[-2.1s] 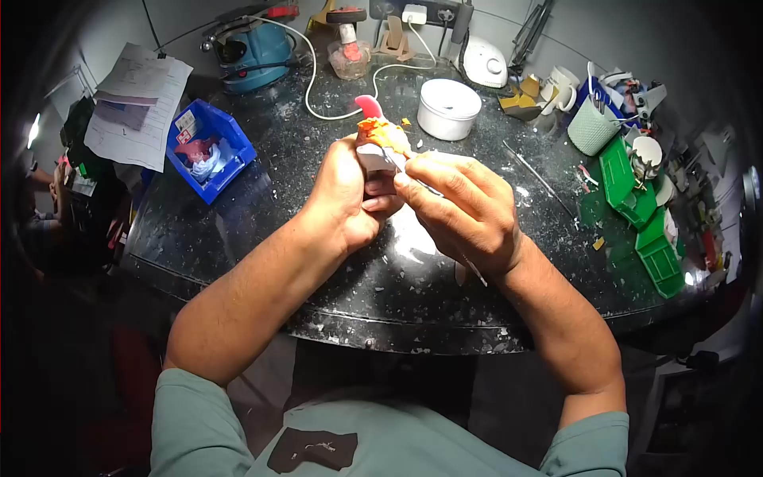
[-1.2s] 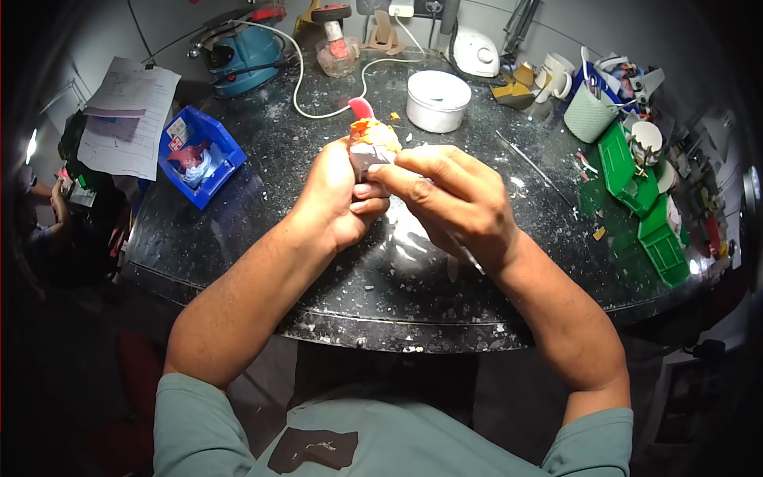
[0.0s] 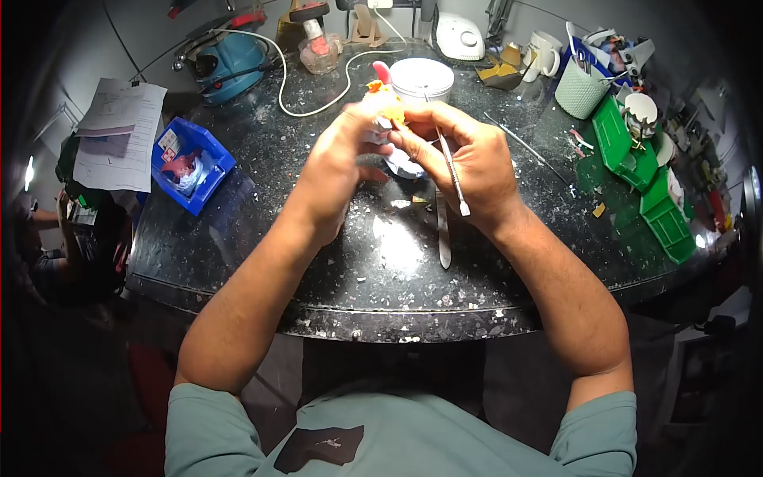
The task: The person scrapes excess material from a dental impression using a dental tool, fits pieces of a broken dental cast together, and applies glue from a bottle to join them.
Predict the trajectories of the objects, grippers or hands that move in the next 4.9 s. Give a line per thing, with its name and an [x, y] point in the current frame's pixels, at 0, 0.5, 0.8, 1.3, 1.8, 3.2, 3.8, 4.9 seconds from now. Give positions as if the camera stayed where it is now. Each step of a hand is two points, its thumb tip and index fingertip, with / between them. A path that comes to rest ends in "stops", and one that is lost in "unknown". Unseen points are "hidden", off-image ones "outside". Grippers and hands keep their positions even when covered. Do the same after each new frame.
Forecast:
orange dental impression with pink handle: [384, 101] [379, 107] [378, 108] [371, 114] [367, 123] [445, 104] stops
arch-shaped grey dental cast piece: [379, 125] [386, 138] [390, 142] [386, 147] [374, 150] [381, 134] [356, 139] [296, 146]
metal dental carving tool: [452, 167] [461, 174] [462, 176] [443, 189] [435, 189] [535, 129] [537, 132] [529, 131]
left hand: [367, 102]/[394, 116] [366, 109]/[417, 135] [364, 115]/[410, 132] [362, 115]/[383, 137] [369, 130]/[373, 142] [342, 144]/[409, 107] [299, 78]/[378, 100] [269, 92]/[370, 129]
right hand: [402, 138]/[398, 117] [407, 131]/[398, 116] [407, 133]/[401, 118] [400, 145]/[403, 129] [402, 140]/[406, 133] [488, 87]/[464, 99] [486, 85]/[464, 97] [479, 89]/[463, 100]

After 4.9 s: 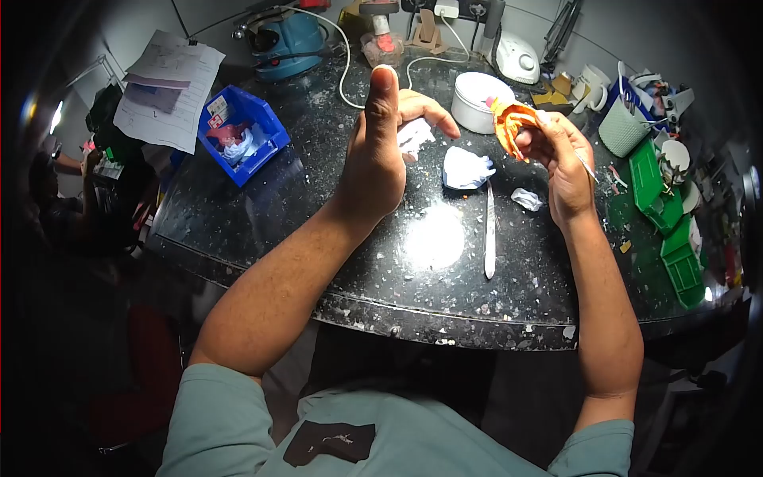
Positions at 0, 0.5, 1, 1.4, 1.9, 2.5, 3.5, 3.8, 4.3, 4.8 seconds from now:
orange dental impression with pink handle: [511, 124] [507, 128] [505, 130] [492, 124] [467, 122] [443, 139] [373, 93] [379, 103] stops
arch-shaped grey dental cast piece: [414, 136] [410, 131] [431, 167] [424, 174] stops
metal dental carving tool: [583, 163] [576, 160] [573, 157] [573, 163] [563, 185] [540, 193] [536, 167] [535, 168] [533, 171] [560, 170]
left hand: [371, 76]/[448, 134] [360, 61]/[425, 131] [439, 131]/[435, 146] [434, 114]/[442, 123] [428, 94]/[449, 99] [431, 90]/[446, 130] [350, 67]/[377, 83] [361, 68]/[397, 93] [371, 74]/[405, 101] [360, 74]/[399, 102]
right hand: [546, 117]/[529, 124] [539, 118]/[523, 125] [537, 119]/[519, 123] [532, 122]/[509, 124] [510, 137]/[482, 142] [491, 161]/[470, 170] [501, 141]/[488, 137] [499, 144]/[487, 138] [500, 145]/[492, 136] [533, 135]/[515, 109]

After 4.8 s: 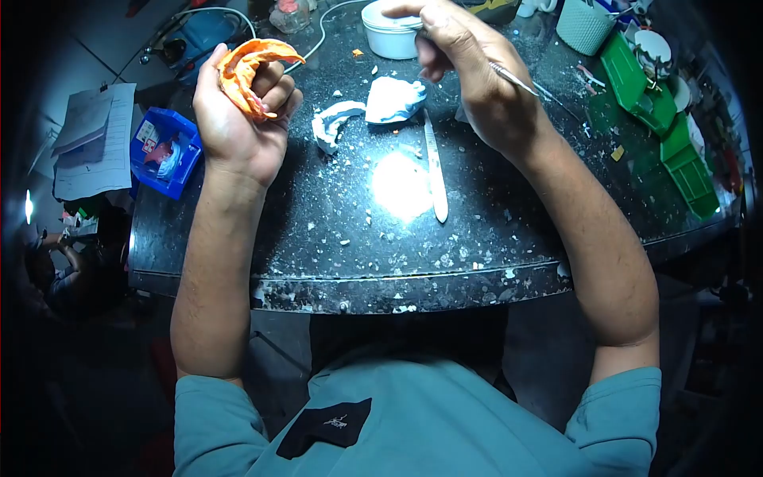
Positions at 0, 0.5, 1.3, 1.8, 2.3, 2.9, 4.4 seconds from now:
orange dental impression with pink handle: [248, 69] [269, 66] [286, 76] [296, 90] [304, 92] [250, 66] [261, 84]
metal dental carving tool: [491, 64] [477, 20] [443, 19] [409, 64] [422, 57] [452, 34] [407, 122]
left hand: [223, 49]/[268, 58] [239, 46]/[283, 47] [259, 42]/[293, 62] [283, 43]/[307, 73] [279, 44]/[317, 54] [232, 37]/[255, 57] [243, 29]/[268, 53]
right hand: [432, 29]/[407, 10] [421, 29]/[408, 17] [409, 29]/outside [373, 80]/[360, 44] [371, 83]/[377, 42] [421, 32]/outside [361, 125]/[344, 94]

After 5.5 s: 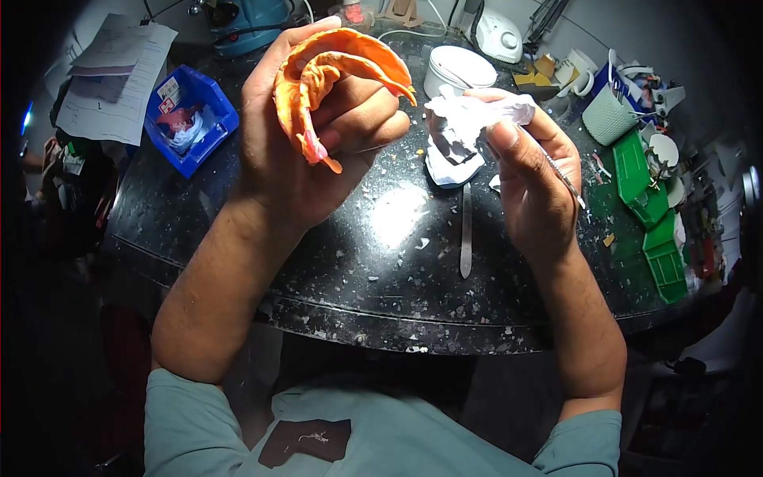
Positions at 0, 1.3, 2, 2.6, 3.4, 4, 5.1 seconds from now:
orange dental impression with pink handle: [324, 81] [321, 74] [325, 71] [330, 71] [343, 77] [364, 93] [383, 123]
arch-shaped grey dental cast piece: [467, 122] [470, 109] [463, 110] [461, 110] [422, 145] [395, 203] [413, 203]
metal dental carving tool: [548, 161] [550, 152] [552, 155] [550, 153] [497, 158] [449, 200] [531, 183]
left hand: [327, 19]/[321, 75] [316, 22]/[311, 83] [316, 22]/[317, 82] [318, 32]/[326, 83] [332, 31]/[336, 89] [331, 25]/[352, 71] [381, 51]/[407, 100]
right hand: [500, 130]/[475, 96] [496, 133]/[487, 92] [487, 139]/[482, 87] [481, 134]/[482, 89] [443, 149]/[435, 144] [411, 203]/[413, 170] [499, 163]/[509, 138]

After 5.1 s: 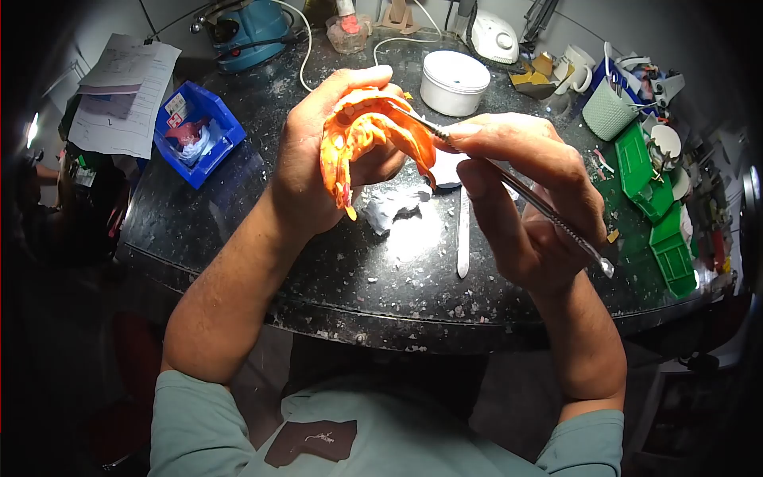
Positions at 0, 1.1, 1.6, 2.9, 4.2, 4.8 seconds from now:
orange dental impression with pink handle: [367, 131] [384, 129] [384, 141] [383, 152] stops
metal dental carving tool: [505, 179] [514, 169] [515, 179] [517, 131] [535, 181] [529, 171]
left hand: [362, 65]/[388, 108] [367, 71]/[405, 103] [371, 80]/[407, 99] [382, 109]/[409, 110] [380, 89]/[410, 98] [383, 90]/[412, 103]
right hand: [475, 162]/[477, 137] [466, 153]/[458, 134] [466, 155]/[457, 139] [481, 138]/[473, 114] [483, 175]/[497, 147] [478, 162]/[481, 144]

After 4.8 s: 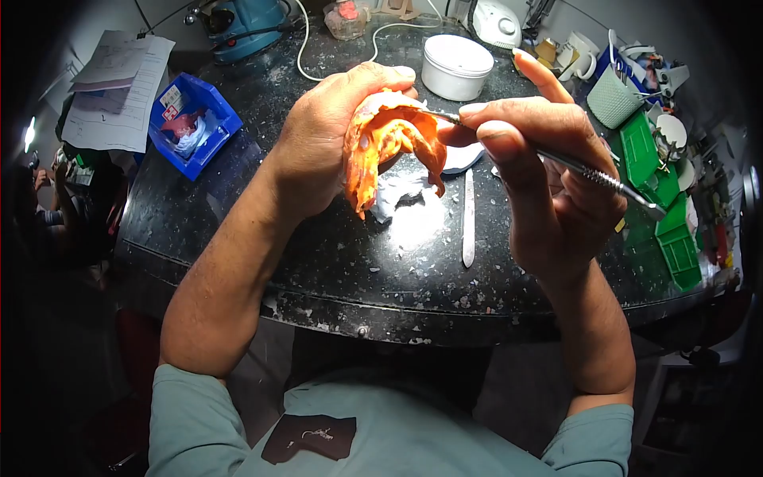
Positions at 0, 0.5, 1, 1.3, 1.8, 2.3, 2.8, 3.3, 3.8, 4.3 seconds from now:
orange dental impression with pink handle: [386, 131] [392, 122] [384, 114] [369, 96] [373, 116] [346, 76] [352, 91] [330, 80] [304, 104] [303, 115]
metal dental carving tool: [542, 153] [541, 196] [525, 161] [490, 134] [508, 131] outside hidden hidden hidden hidden
left hand: [382, 69]/[414, 83] [381, 86]/[424, 83] [369, 51]/[418, 81] [344, 40]/[387, 70] [365, 62]/[390, 71] [325, 41]/[336, 77] [314, 41]/[349, 68] [308, 33]/[339, 68] [272, 63]/[303, 96] [298, 74]/[318, 113]
right hand: [487, 142]/[490, 123] [468, 156]/[477, 131] [464, 150]/[462, 120] [502, 138]/[496, 110] [623, 133]/[528, 115] unknown

